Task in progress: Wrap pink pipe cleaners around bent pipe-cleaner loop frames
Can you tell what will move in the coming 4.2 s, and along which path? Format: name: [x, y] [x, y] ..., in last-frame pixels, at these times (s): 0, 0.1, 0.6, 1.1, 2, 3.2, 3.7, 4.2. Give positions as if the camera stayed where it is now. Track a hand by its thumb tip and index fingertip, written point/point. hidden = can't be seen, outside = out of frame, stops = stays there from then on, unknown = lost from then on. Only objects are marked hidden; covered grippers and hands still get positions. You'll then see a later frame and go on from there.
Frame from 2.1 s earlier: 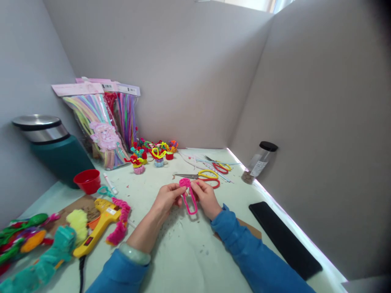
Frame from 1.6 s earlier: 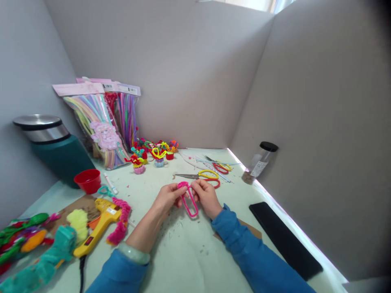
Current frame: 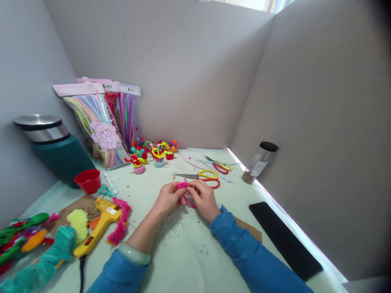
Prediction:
pink pipe-cleaner loop frame: [186, 192] [186, 192] [187, 195] [188, 196] [189, 196] [170, 182] [130, 175] [176, 179]
thick pink wrapped piece with orange tip: [123, 221] [123, 221] [123, 221] [123, 221] [123, 221] [123, 221] [150, 226] [178, 230]
teal pipe cleaner: [106, 191] [106, 191] [106, 191] [106, 191] [106, 191] [106, 191] [106, 191] [147, 198]
left hand: [188, 188]/[188, 191] [188, 188]/[187, 192] [188, 188]/[184, 188] [188, 191]/[185, 191] [189, 188]/[184, 190] [166, 174]/[169, 181] [123, 163]/[126, 175] [174, 174]/[174, 179]
right hand: [190, 187]/[186, 186] [190, 188]/[186, 183] [189, 187]/[187, 188] [189, 186]/[189, 190] [190, 184]/[191, 191] [181, 186]/[180, 189] unknown

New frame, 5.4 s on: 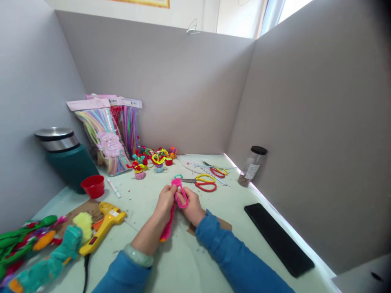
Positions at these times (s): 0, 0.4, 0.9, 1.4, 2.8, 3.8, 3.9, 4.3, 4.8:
pink pipe-cleaner loop frame: [180, 193] [174, 190] [179, 194] [159, 192] [197, 198] [178, 183] [179, 184] [180, 185] [178, 201]
thick pink wrapped piece with orange tip: [168, 224] [169, 217] [174, 215] hidden [42, 231] stops
long pink pipe cleaner: hidden hidden hidden [187, 182] [197, 177] [180, 193] [179, 193] [182, 185] [190, 170]
teal pipe cleaner: [178, 177] [180, 176] [182, 173] [181, 188] [183, 235] [180, 213] [178, 213] [189, 207] [187, 198]
left hand: [179, 185]/[177, 190] [176, 185]/[177, 185] [180, 186]/[178, 188] [157, 187]/[156, 192] [196, 190]/[193, 195] [176, 179]/[175, 181] [177, 179]/[175, 181] [177, 179]/[178, 180] [184, 185]/[184, 184]
right hand: [178, 193]/[178, 198] [182, 190]/[180, 190] [184, 188]/[183, 191] [199, 175]/[201, 176] [197, 175]/[198, 174] [188, 185]/[188, 185] [183, 189]/[184, 186] [190, 184]/[188, 189] [195, 183]/[191, 182]

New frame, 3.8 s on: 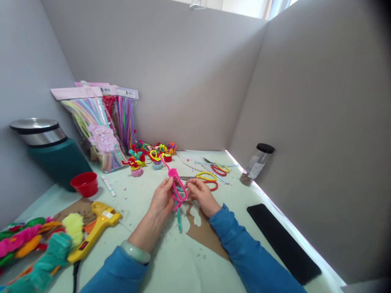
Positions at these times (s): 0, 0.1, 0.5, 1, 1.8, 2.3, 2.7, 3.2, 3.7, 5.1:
pink pipe-cleaner loop frame: [178, 185] [179, 186] [181, 187] [178, 205] [182, 193] stops
long pink pipe cleaner: [180, 194] [179, 194] [182, 185] [190, 169] [171, 178] [195, 183] [198, 186] [203, 189] [200, 181] [204, 179]
teal pipe cleaner: [180, 217] [178, 217] [191, 211] [190, 203] [188, 192] [178, 242] stops
left hand: [176, 178]/[174, 180] [176, 178]/[174, 181] [176, 179]/[178, 179] [184, 185]/[184, 184] [160, 171]/[160, 173] [175, 181]/[172, 189] [192, 194]/[188, 201] [196, 202]/[196, 208] [193, 203]/[192, 206] [181, 191]/[182, 190]
right hand: [189, 185]/[188, 184] [184, 189]/[184, 186] [191, 184]/[188, 189] [197, 183]/[192, 182] [195, 195]/[193, 202] [178, 215]/[178, 212] [203, 176]/[196, 185] [210, 174]/[203, 184] [196, 183]/[190, 190] [200, 178]/[197, 186]

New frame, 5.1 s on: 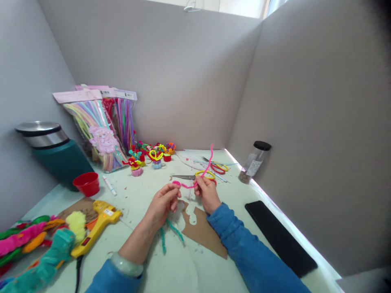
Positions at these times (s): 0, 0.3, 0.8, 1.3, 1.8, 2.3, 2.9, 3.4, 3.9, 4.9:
long pink pipe cleaner: [202, 177] [199, 174] [204, 175] [204, 175] [203, 176] [203, 177] [202, 175] [200, 179] [203, 208] [168, 232]
left hand: [179, 189]/[180, 188] [182, 194]/[183, 188] [170, 186]/[169, 190] [177, 191]/[179, 180] [177, 198]/[179, 193] [180, 199]/[177, 210] [187, 192]/[185, 188] [189, 191]/[191, 199] [198, 223]/[200, 236] [196, 194]/[195, 199]
right hand: [198, 177]/[195, 184] [191, 182]/[189, 190] [193, 181]/[188, 186] [195, 179]/[191, 184] [196, 178]/[192, 183] [200, 176]/[194, 181] [192, 182]/[188, 190] [203, 175]/[200, 181] [215, 172]/[213, 175] [197, 180]/[196, 183]

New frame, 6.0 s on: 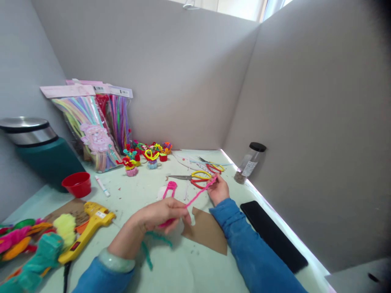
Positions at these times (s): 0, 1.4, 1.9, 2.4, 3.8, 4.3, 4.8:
long pink pipe cleaner: [193, 200] [171, 171] [196, 187] [205, 209] [209, 212] [211, 211] [207, 216]
teal pipe cleaner: [149, 242] [198, 168] [208, 181] stops
left hand: [188, 209]/[190, 223] [161, 202]/[173, 206] [186, 214]/[192, 222] [176, 185]/[181, 192] [170, 183]/[167, 190] [169, 182]/[166, 192] [169, 180]/[165, 188]
right hand: [216, 172]/[217, 176] [208, 175]/[208, 178] [197, 172]/[191, 175] [188, 188]/[189, 195] [186, 195]/[189, 202] [188, 193]/[192, 199] [183, 196]/[187, 204]

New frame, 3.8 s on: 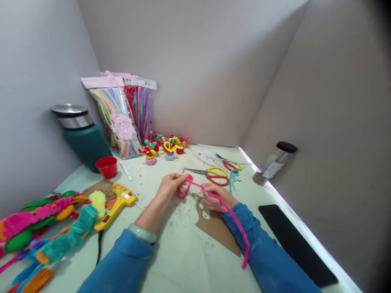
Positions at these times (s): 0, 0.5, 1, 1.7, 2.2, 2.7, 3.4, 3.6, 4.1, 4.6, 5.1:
pink pipe-cleaner loop frame: [185, 186] [185, 186] [185, 186] [185, 186] [185, 186] [186, 185] [187, 179] [189, 179] [183, 179] [190, 183] [190, 184]
long pink pipe cleaner: [227, 208] [230, 207] [225, 211] [202, 183] [195, 171] [222, 187] [242, 181] [248, 183] [242, 193] stops
left hand: [188, 174]/[184, 181] [188, 173]/[185, 182] [187, 171]/[183, 179] [158, 164]/[159, 167] [155, 161]/[158, 161] [188, 172]/[187, 175] [182, 179]/[181, 182] [185, 177]/[184, 174] [187, 173]/[186, 174] [192, 177]/[190, 179] [193, 179]/[192, 180]
right hand: [204, 188]/[207, 195] [206, 186]/[210, 193] [201, 189]/[205, 197] [209, 185]/[215, 194] [222, 169]/[221, 178] [199, 187]/[196, 175] [211, 174]/[205, 177] [217, 172]/[212, 172] [210, 175]/[205, 177] [210, 177]/[204, 178] [206, 179]/[203, 179]

